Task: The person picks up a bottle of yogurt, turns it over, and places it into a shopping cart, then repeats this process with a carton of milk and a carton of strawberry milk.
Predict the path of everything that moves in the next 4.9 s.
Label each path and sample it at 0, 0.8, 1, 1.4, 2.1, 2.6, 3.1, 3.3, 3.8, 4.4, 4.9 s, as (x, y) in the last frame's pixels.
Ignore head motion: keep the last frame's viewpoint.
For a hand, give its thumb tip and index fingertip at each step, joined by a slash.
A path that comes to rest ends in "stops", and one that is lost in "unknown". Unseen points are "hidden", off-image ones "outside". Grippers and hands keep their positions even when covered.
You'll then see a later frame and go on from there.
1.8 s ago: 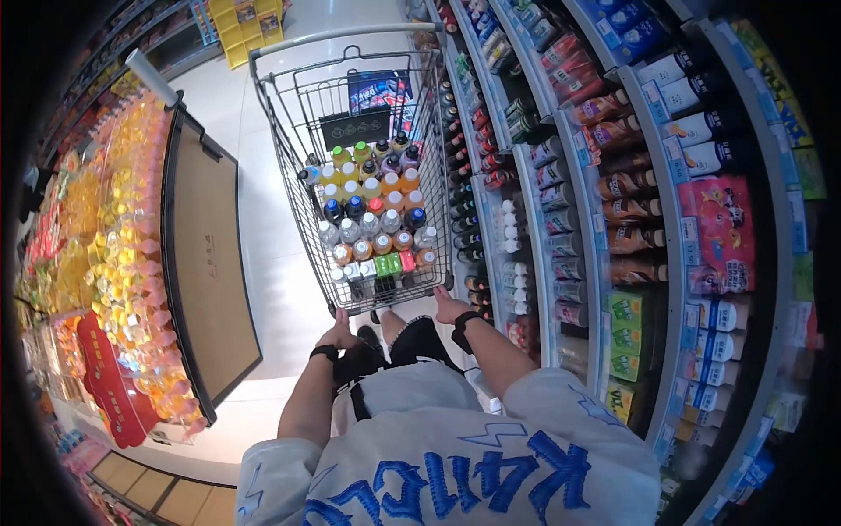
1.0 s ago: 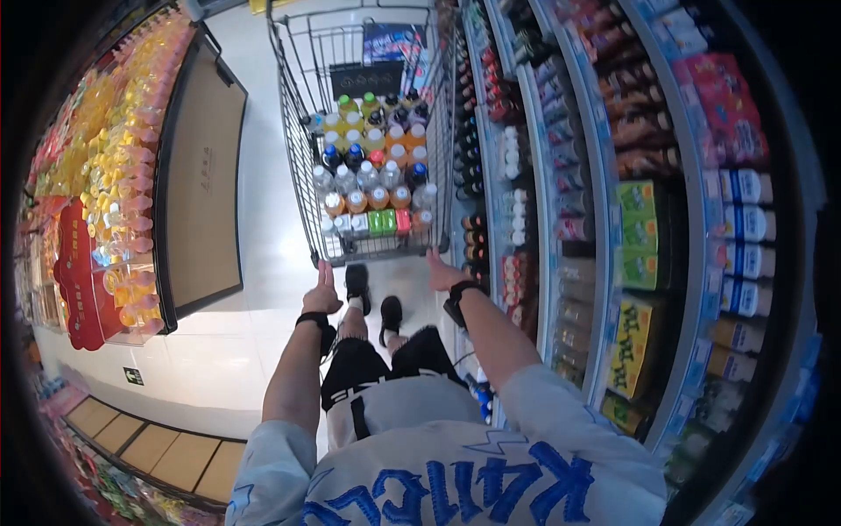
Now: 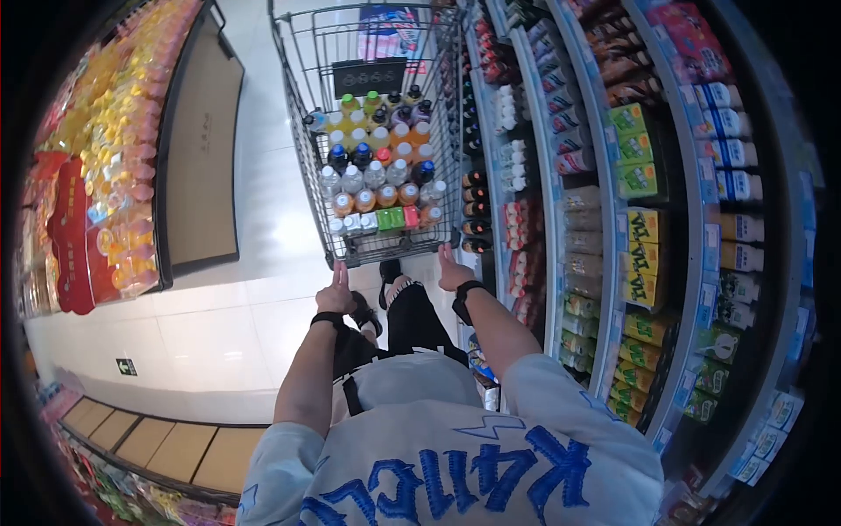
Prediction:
wire shopping cart: (377, 138) (422, 90) stops
yellow and white yogurt bottle: (336, 227) (335, 211) (332, 212) (337, 204) (410, 279) (577, 378) (632, 386) (647, 383) (680, 343) (696, 280) (694, 266)
left hand: (350, 304)/(341, 262) (336, 214)/(328, 225) (332, 213)/(326, 222) (342, 213)/(329, 209) (411, 301)/(411, 259) (556, 389)/(572, 331) (623, 367)/(623, 348) (638, 363)/(640, 347) (670, 314)/(667, 295) (676, 258)/(678, 250) (678, 250)/(681, 238)
right hand: (443, 279)/(441, 247) (340, 233)/(334, 221) (335, 225)/(329, 216) (343, 215)/(335, 199) (433, 300)/(438, 267) (533, 406)/(564, 374) (604, 408)/(626, 386) (625, 401)/(637, 381) (658, 371)/(668, 352) (677, 329)/(668, 302) (669, 313)/(667, 290)

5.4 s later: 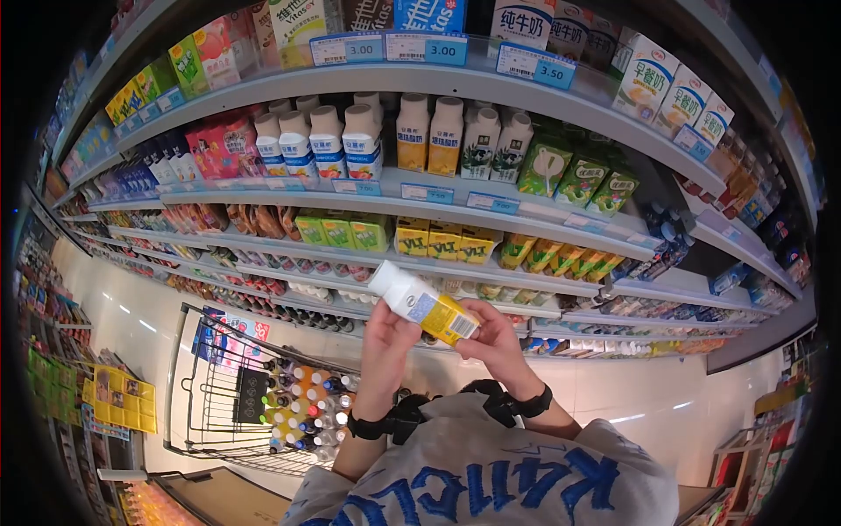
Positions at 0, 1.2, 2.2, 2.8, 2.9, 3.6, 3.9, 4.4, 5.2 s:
yellow and white yogurt bottle: (424, 305) (466, 323) (448, 317) (455, 317) (458, 315) (452, 317) (439, 311) (442, 273) (409, 144)
left hand: (414, 318)/(406, 289) (463, 341)/(448, 302) (448, 328)/(435, 293) (455, 322)/(424, 275) (447, 314)/(424, 273) (412, 310)/(429, 301) (408, 305)/(411, 280) (432, 292)/(409, 257) (413, 203)/(388, 166)
right hand: (462, 339)/(457, 306) (519, 355)/(487, 327) (469, 358)/(474, 312) (466, 362)/(468, 316) (475, 357)/(478, 310) (490, 349)/(474, 290) (470, 333)/(465, 290) (452, 312)/(458, 260) (411, 175)/(426, 150)

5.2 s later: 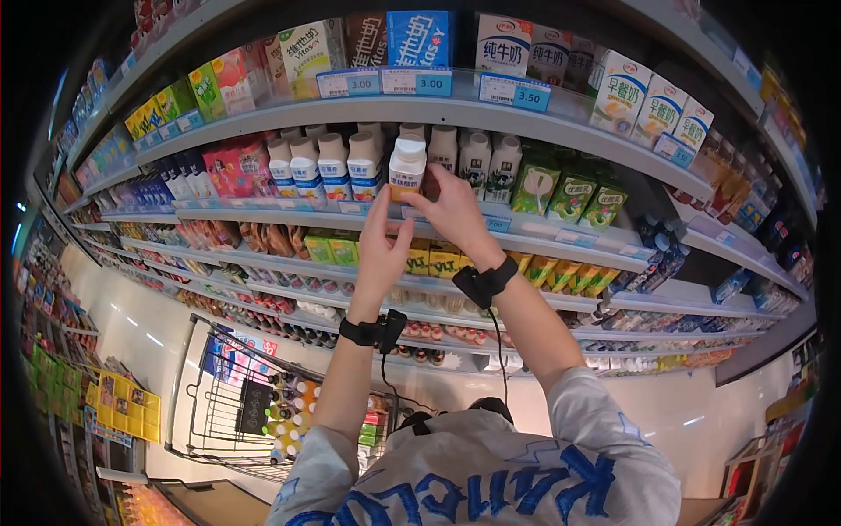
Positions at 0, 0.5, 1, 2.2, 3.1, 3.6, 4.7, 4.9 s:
left hand: (410, 222)/(388, 189) (404, 217)/(385, 186) (395, 220)/(382, 188) (431, 454)/(411, 447) outside (346, 494)/(343, 493) (361, 468)/(364, 466) (356, 474)/(356, 472)
right hand: (408, 197)/(422, 174) (405, 198)/(423, 186) (414, 196)/(427, 172) (453, 438)/(435, 427) (392, 515)/(382, 499) (358, 478)/(359, 470) (359, 463)/(352, 464) (360, 466)/(348, 463)

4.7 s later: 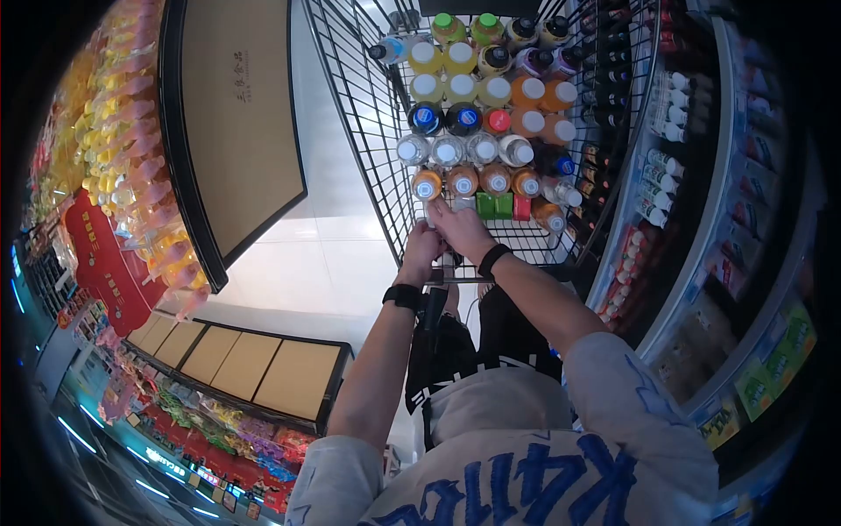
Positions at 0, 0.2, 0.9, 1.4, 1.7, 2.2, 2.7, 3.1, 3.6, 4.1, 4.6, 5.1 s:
white and green milk carton: (435, 216) (436, 234) (397, 463) outside outside outside outside (648, 524) (666, 521) (660, 522) (666, 517) (657, 525)
left hand: (438, 232)/(438, 223) (431, 251)/(430, 231) (403, 475)/(392, 449) outside outside outside outside outside/(672, 516) outside/(686, 519) outside/(681, 525) outside/(682, 516) outside/(675, 522)
right hand: (445, 223)/(438, 209) (446, 241)/(444, 221) (408, 494)/(436, 469) outside outside outside outside/(608, 523) outside outside outside/(645, 521) outside/(650, 520) outside

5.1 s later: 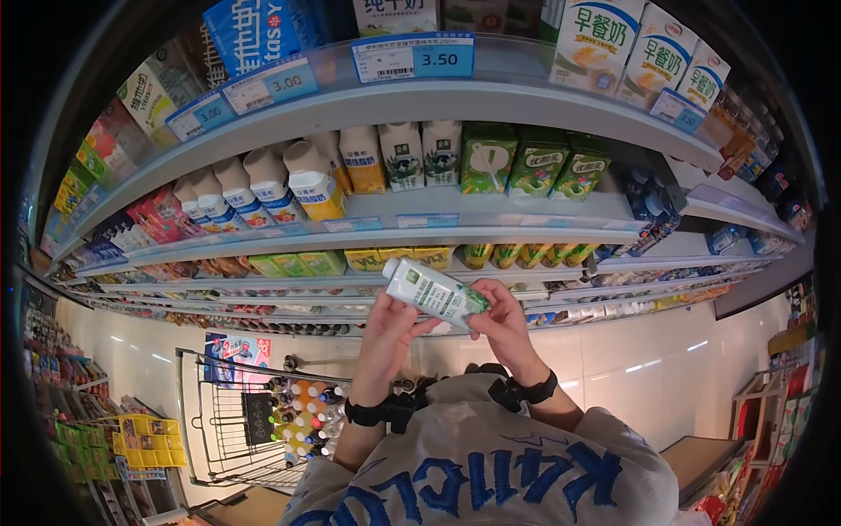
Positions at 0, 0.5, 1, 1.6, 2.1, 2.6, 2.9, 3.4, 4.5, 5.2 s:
white and green milk carton: (435, 293) (435, 307) (427, 305) (428, 307) (437, 320) (419, 320) (415, 305) (403, 319) (406, 176) (398, 179)
left hand: (406, 303)/(409, 277) (403, 315)/(397, 283) (387, 308)/(389, 282) (401, 309)/(389, 279) (440, 345)/(421, 290) (384, 295)/(389, 277) (367, 297)/(400, 298) (384, 306)/(378, 272) (412, 243)/(374, 196) (409, 236)/(373, 192)
right hand: (473, 314)/(470, 286) (486, 309)/(459, 305) (478, 305)/(455, 300) (457, 343)/(459, 294) (447, 354)/(442, 304) (441, 376)/(436, 303) (427, 361)/(431, 279) (422, 352)/(426, 298) (410, 210)/(426, 167) (406, 206)/(426, 173)

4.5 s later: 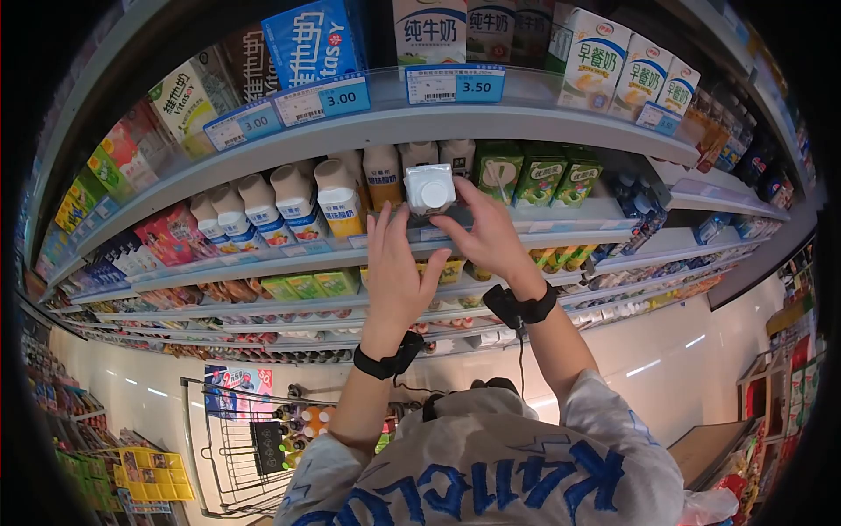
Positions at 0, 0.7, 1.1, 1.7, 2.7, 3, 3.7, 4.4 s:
left hand: (442, 250)/(405, 209) (437, 245)/(403, 206) (434, 264)/(422, 237) (476, 329)/(466, 317) outside outside (372, 481)/(377, 475) (381, 471)/(382, 469)
right hand: (437, 221)/(448, 182) (432, 218)/(446, 188) (467, 236)/(471, 202) (500, 346)/(489, 332) (437, 511)/(421, 504) (411, 521)/(398, 512) (384, 468)/(377, 458) (383, 460)/(372, 459)

